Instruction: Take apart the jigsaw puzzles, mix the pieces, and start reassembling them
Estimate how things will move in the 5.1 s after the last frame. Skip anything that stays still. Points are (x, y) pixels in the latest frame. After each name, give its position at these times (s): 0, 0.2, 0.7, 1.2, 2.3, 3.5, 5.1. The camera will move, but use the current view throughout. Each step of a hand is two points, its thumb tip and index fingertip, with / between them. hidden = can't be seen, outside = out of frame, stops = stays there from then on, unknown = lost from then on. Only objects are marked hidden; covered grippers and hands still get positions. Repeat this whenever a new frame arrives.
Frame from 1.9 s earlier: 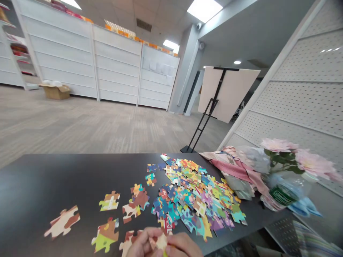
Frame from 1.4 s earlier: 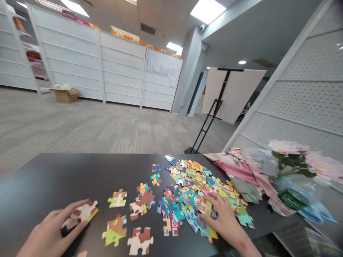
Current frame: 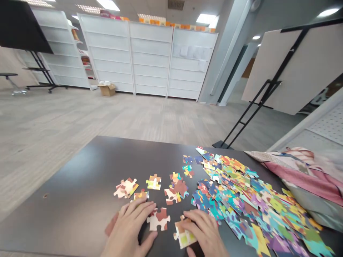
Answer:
small green and brown fence puzzle piece: (154, 182) (154, 182) (154, 182) (154, 182) (150, 177) (151, 177) (150, 174)
lime green and brown puzzle piece: (141, 196) (141, 196) (127, 194) stops
green and white fence edge puzzle piece: hidden hidden hidden hidden hidden (209, 166) (160, 238)
reddish brown puzzle piece: (181, 188) (181, 188) (181, 188) (179, 190) (191, 178) (197, 178) (197, 178)
right hand: (195, 246)/(179, 228) (193, 243)/(180, 228) (193, 234)/(192, 242) (181, 199)/(175, 192) (198, 177)/(192, 173) (213, 170)/(209, 164) (183, 251)/(177, 232)

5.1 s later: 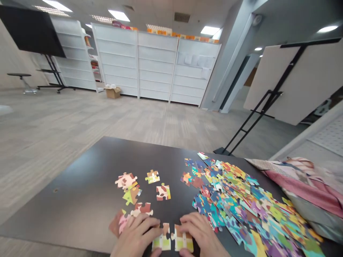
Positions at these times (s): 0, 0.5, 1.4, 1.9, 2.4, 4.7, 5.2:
cow-spotted puzzle piece with green edge: (163, 191) (163, 191) (163, 191) (163, 191) (168, 195) (179, 189) (178, 193)
cream and dark brown cow puzzle piece: (142, 211) (142, 211) (143, 214) (150, 205) hidden (151, 204) (159, 200)
pink and brown puzzle piece: (120, 223) (120, 223) (120, 223) (120, 223) (120, 223) (120, 223) (114, 217)
left hand: (156, 246)/(163, 232) (158, 245)/(165, 237) (139, 221)/(149, 201) (147, 202)/(154, 197) (162, 202)/(167, 189) unknown
right hand: (183, 253)/(178, 233) (180, 250)/(174, 244) unknown

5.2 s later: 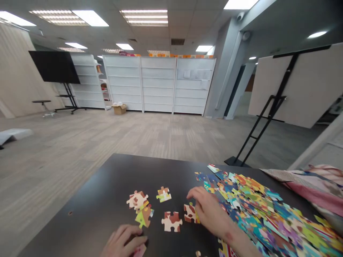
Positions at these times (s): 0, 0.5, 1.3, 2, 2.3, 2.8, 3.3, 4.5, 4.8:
cow-spotted puzzle piece with yellow edge: (139, 199) (139, 199) (139, 199) (142, 202) (138, 199) (159, 216) (166, 217) (196, 243) (196, 244)
cow-spotted puzzle piece with green edge: (191, 213) (191, 219) (188, 221) (189, 216) (188, 216) (188, 217) (186, 217) (193, 215) (193, 215)
cream and dark brown cow puzzle piece: (172, 221) (172, 221) (176, 221) (179, 219) stops
pink and brown puzzle piece: (126, 245) (119, 239) stops
right hand: (200, 205)/(188, 203) (199, 222)/(191, 219) (193, 226)/(189, 228) (198, 215)/(193, 222) (198, 217)/(191, 221) (199, 217)/(191, 221) (192, 219)/(185, 216) (199, 237)/(194, 232) (200, 240)/(197, 238)

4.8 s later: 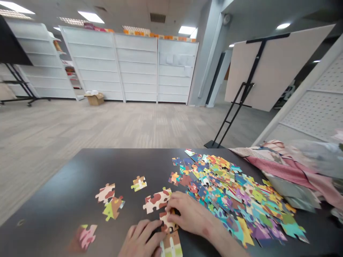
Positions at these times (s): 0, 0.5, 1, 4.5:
cow-spotted puzzle piece with yellow edge: (168, 221) (167, 220) (166, 220) (161, 212)
green and white fence edge puzzle piece: (162, 248) (162, 247) (147, 240) (147, 240)
left hand: (154, 239)/(164, 233) (158, 246)/(162, 236) (138, 225)/(142, 221) (106, 201)/(114, 182)
right hand: (170, 217)/(167, 217) (175, 212)/(167, 215) (175, 239)/(172, 227) (171, 201)/(166, 205)

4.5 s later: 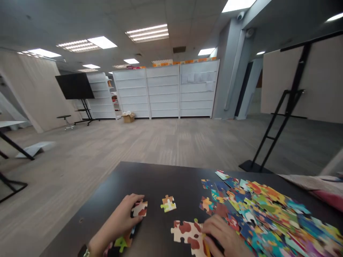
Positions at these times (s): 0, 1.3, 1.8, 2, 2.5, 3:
cream, brown and pink cow puzzle piece: (139, 209) hidden (181, 246) stops
small green and brown fence puzzle piece: (168, 203) (168, 203) (168, 203) (165, 205) outside outside
right hand: (206, 233)/(200, 238) outside/(196, 253) unknown

